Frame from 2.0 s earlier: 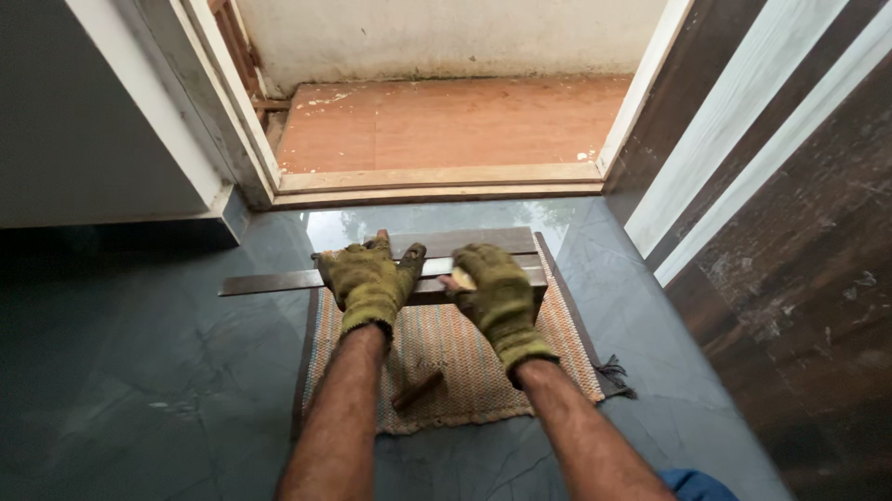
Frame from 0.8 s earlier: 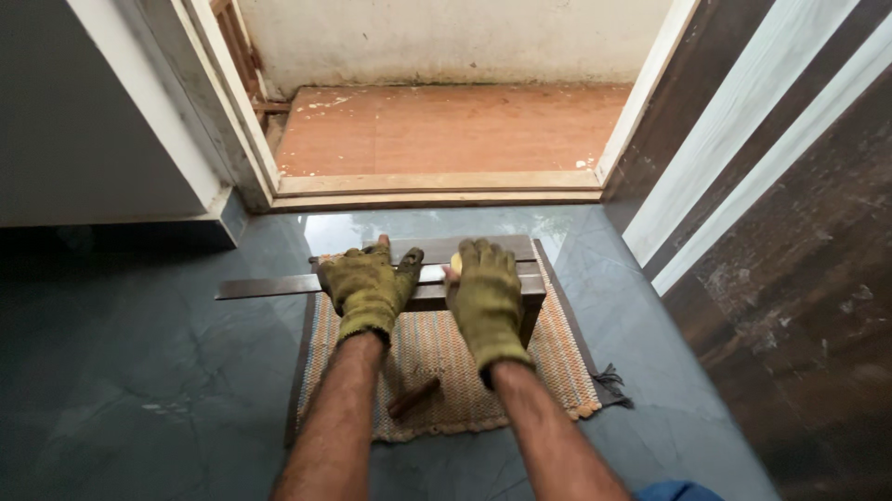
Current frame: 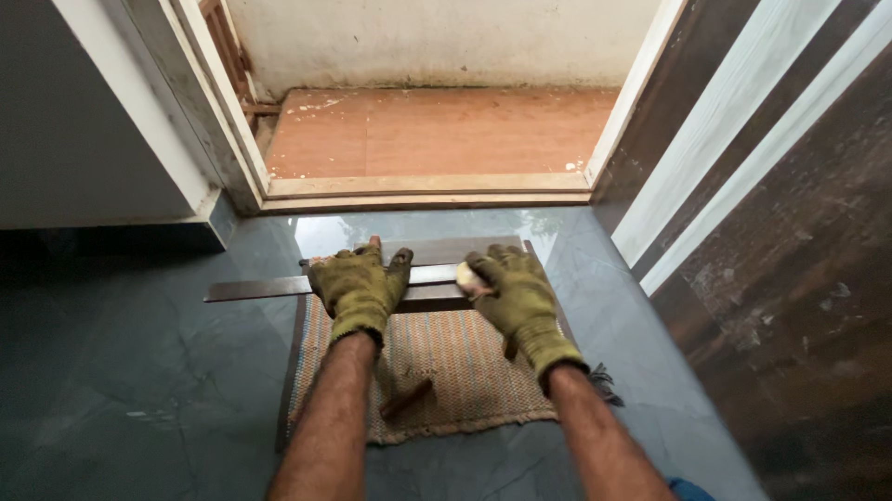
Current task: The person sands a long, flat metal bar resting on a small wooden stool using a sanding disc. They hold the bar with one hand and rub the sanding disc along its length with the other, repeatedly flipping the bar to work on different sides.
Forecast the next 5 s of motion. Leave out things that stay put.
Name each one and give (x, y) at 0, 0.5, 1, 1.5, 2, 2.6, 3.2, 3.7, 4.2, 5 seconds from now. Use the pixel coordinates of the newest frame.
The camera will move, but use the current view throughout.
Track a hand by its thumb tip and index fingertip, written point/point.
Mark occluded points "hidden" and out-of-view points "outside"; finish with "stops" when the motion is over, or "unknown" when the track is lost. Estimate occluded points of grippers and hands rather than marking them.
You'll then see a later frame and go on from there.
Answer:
round yellowish sanding disc: (472, 277) (518, 248) (508, 251) (515, 256) (542, 243) (509, 259) (511, 263) (511, 259) stops
left hand: (409, 254)/(373, 244) (412, 258)/(375, 245) (415, 258)/(376, 247) (412, 258)/(376, 244) (412, 256)/(376, 244) (405, 255)/(376, 245) (386, 253)/(374, 245) stops
right hand: (464, 291)/(468, 256) (513, 239)/(533, 227) (488, 260)/(510, 224) (513, 274)/(521, 227) (550, 246)/(548, 218) (493, 261)/(509, 237) (490, 264)/(510, 242) (500, 252)/(523, 233) (493, 268)/(504, 239) (504, 246)/(509, 231)

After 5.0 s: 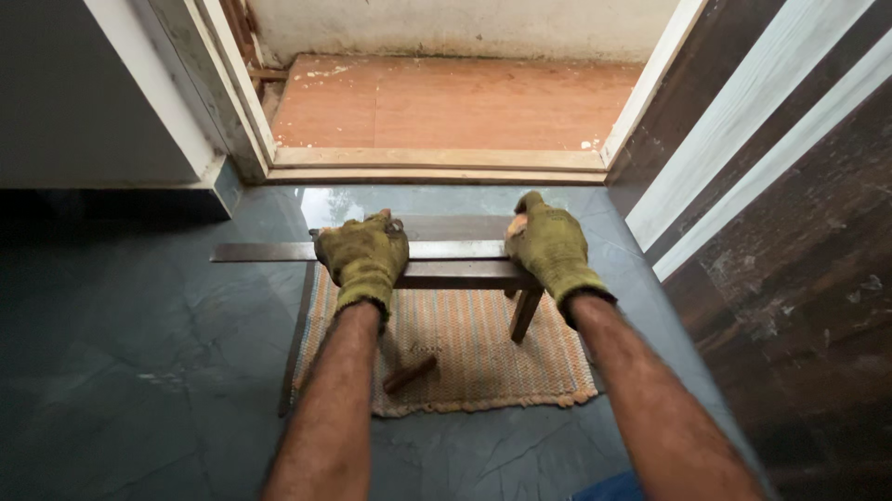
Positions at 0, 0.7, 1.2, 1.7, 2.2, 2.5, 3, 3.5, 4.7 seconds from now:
round yellowish sanding disc: (517, 234) (524, 240) (523, 236) (521, 231) (516, 229) (508, 225) (521, 237) (524, 239) (540, 227)
right hand: (516, 222)/(522, 206) (513, 239)/(528, 215) (518, 253)/(531, 207) (518, 240)/(525, 201) (519, 245)/(523, 198) (521, 243)/(518, 195) (519, 254)/(541, 197) (525, 258)/(547, 211) (538, 240)/(560, 202)

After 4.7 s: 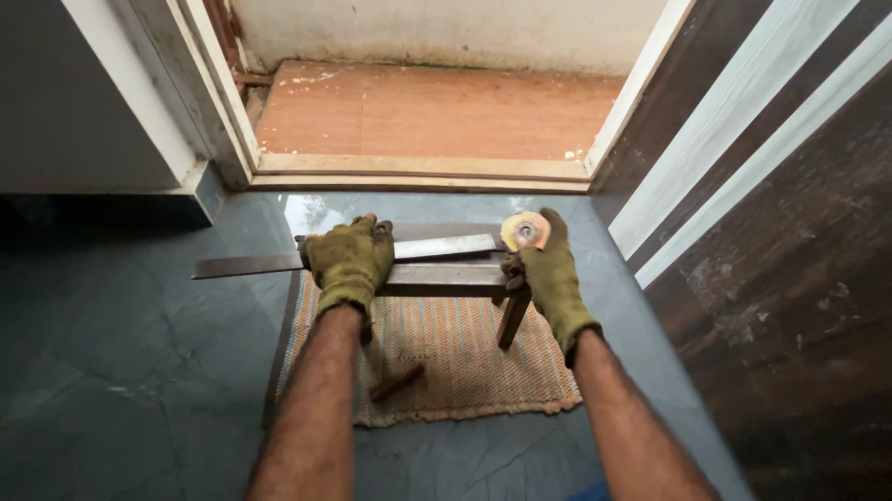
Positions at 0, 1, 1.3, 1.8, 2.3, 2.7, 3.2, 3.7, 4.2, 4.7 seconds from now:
round yellowish sanding disc: (525, 232) (514, 236) (513, 241) (513, 246) (510, 233) (509, 232) (506, 245) (504, 239) (510, 240) (519, 252)
left hand: (386, 223)/(368, 220) (479, 266)/(465, 252) (477, 267)/(457, 258) (479, 266)/(459, 255) (473, 268)/(451, 260) (479, 265)/(458, 255) stops
right hand: (524, 245)/(545, 208) (511, 250)/(535, 198) (509, 261)/(533, 208) (509, 263)/(528, 219) (509, 257)/(534, 208) (511, 251)/(532, 207) (513, 263)/(509, 210) (520, 251)/(511, 203) (517, 249)/(519, 215) (511, 263)/(523, 241)

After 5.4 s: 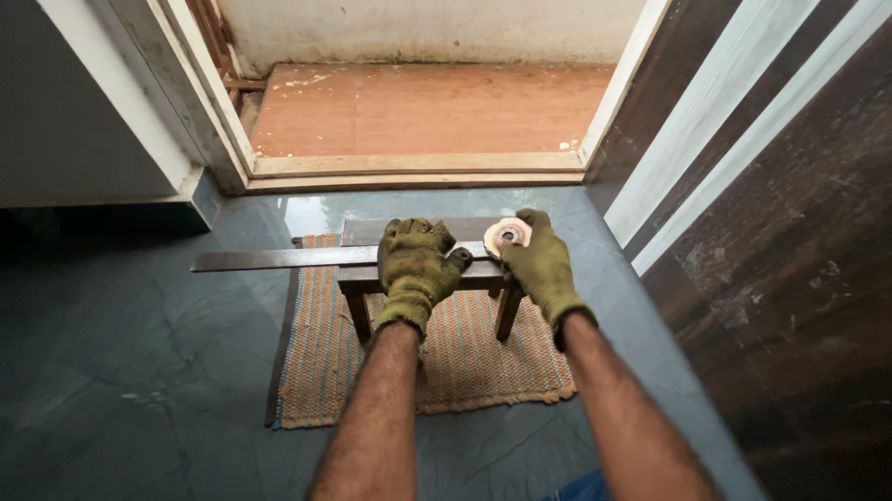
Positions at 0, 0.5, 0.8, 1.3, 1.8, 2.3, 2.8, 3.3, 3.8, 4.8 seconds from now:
round yellowish sanding disc: (507, 238) (510, 235) (506, 229) (512, 231) (511, 219) (501, 222) (501, 224) (506, 233) stops
right hand: (503, 244)/(522, 216) (501, 239)/(523, 211) (497, 239)/(517, 202) (503, 235)/(524, 200) (510, 227)/(528, 196) (491, 238)/(515, 198) (497, 235)/(520, 199) (501, 239)/(519, 206) (503, 233)/(516, 207) (505, 230)/(514, 219)

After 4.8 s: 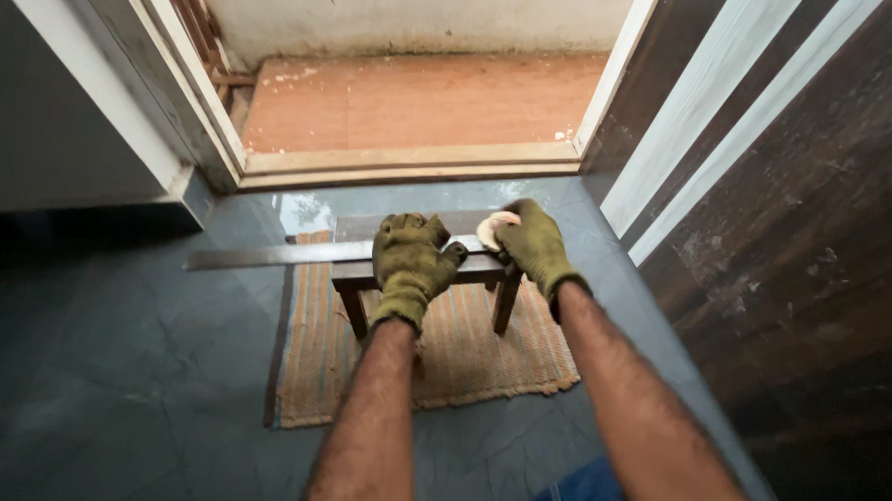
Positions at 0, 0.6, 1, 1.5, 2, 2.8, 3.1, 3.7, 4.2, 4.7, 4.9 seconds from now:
round yellowish sanding disc: (498, 231) (466, 252) (464, 252) (458, 266) (465, 254) (399, 263) (444, 253) (393, 273) (411, 259) (430, 255) (399, 254)
left hand: (463, 254)/(439, 247) (449, 255)/(445, 237) (432, 253)/(429, 240) (429, 250)/(427, 246) (431, 257)/(427, 250) (316, 259)/(318, 253) (310, 259)/(312, 252) (316, 259)/(323, 259) (316, 260)/(317, 262) (325, 251)/(323, 258) (323, 258)/(324, 254)
right hand: (496, 227)/(505, 216) (448, 260)/(472, 220) (463, 269)/(474, 233) (459, 278)/(456, 246) (457, 267)/(455, 240) (395, 279)/(397, 255) (434, 265)/(444, 242) (385, 285)/(392, 272) (400, 267)/(408, 258) (422, 262)/(433, 253) (391, 268)/(399, 254)

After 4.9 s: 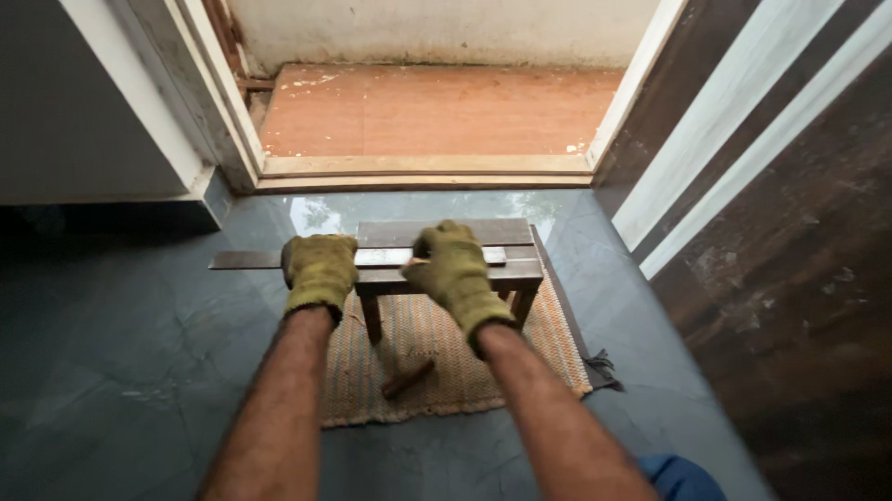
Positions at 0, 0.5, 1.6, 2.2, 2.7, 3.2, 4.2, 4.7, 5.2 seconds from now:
long flat metal bar: (360, 257) (362, 258) (423, 250) (428, 248) (430, 245) (428, 237) (422, 243) (430, 243) (431, 254)
round yellowish sanding disc: (421, 260) (484, 266) (543, 260) (480, 256) (367, 263) (535, 226) (514, 232) (408, 252) (525, 252)
left hand: (344, 261)/(345, 258) (256, 267)/(239, 254) (323, 252)/(329, 238) (334, 273)/(321, 277) (348, 259)/(344, 269) (346, 249)/(343, 265) (347, 247)/(317, 261) (351, 243)/(331, 253) (355, 262)/(335, 252)
right hand: (413, 273)/(421, 260) (478, 271)/(479, 254) (531, 263)/(539, 252) (472, 257)/(477, 238) (365, 277)/(372, 254) (522, 232)/(527, 214) (499, 239)/(510, 223) (399, 262)/(412, 243) (518, 253)/(521, 237)

